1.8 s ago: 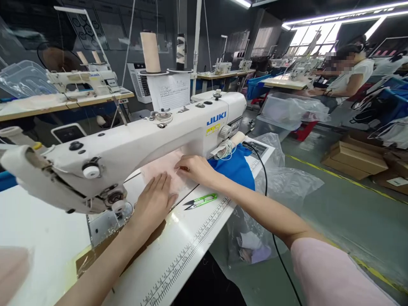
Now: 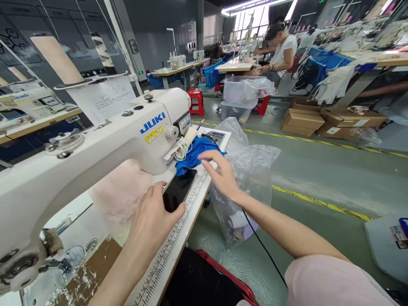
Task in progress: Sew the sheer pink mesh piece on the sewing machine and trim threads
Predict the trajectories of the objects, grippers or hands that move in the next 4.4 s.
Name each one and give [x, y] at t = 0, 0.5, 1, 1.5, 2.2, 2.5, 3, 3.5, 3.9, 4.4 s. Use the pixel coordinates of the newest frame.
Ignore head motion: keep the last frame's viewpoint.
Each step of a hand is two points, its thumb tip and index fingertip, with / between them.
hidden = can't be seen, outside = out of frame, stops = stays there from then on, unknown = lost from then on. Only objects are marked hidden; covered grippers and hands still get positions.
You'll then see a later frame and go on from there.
black smartphone: [178, 190] [181, 207] [165, 217] [156, 228] [151, 243] [152, 242] [150, 242] [152, 239] [151, 240] [154, 237]
left hand: [180, 198]/[166, 184] [183, 225]/[166, 202] [162, 263]/[137, 225] [155, 278]/[131, 232] [140, 245]/[125, 210] [148, 237]/[136, 203] [138, 247]/[122, 210] [151, 253]/[140, 216] [146, 264]/[122, 224] [152, 295]/[131, 247]
right hand: [202, 162]/[197, 160] [191, 190]/[173, 194] [180, 194]/[149, 206] [171, 201]/[137, 216] [161, 216]/[137, 227] [158, 217]/[140, 220] [158, 215]/[134, 228] [159, 214]/[138, 221] [160, 213]/[136, 227] [163, 211]/[137, 224]

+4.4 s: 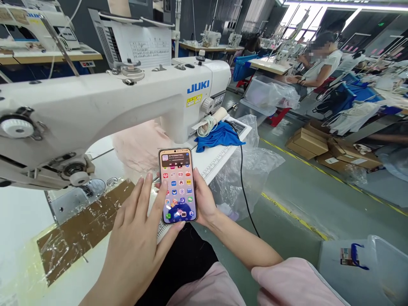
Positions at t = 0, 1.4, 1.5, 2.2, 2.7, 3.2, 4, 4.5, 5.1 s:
left hand: [179, 221]/[166, 183] [173, 250]/[160, 206] [172, 245]/[156, 202] [180, 193]/[167, 162] [174, 194]/[160, 159] [165, 211]/[148, 174] [166, 217]/[149, 179] [174, 220]/[153, 179] [177, 221]/[158, 181]

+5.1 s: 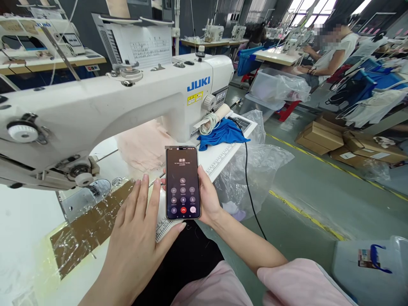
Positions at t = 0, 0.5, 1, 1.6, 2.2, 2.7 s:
black smartphone: [183, 183] [184, 182] [202, 161] [206, 153] [210, 154] [195, 160]
left hand: [179, 220]/[160, 181] [186, 224]/[161, 182] [209, 193]/[175, 155] [210, 170]/[185, 143] [212, 171]/[194, 143] [196, 212]/[189, 180]
right hand: [196, 166]/[170, 172] [196, 165]/[171, 172] [216, 148]/[198, 144] [219, 145]/[202, 141] [232, 155]/[230, 150] [192, 179]/[182, 170]

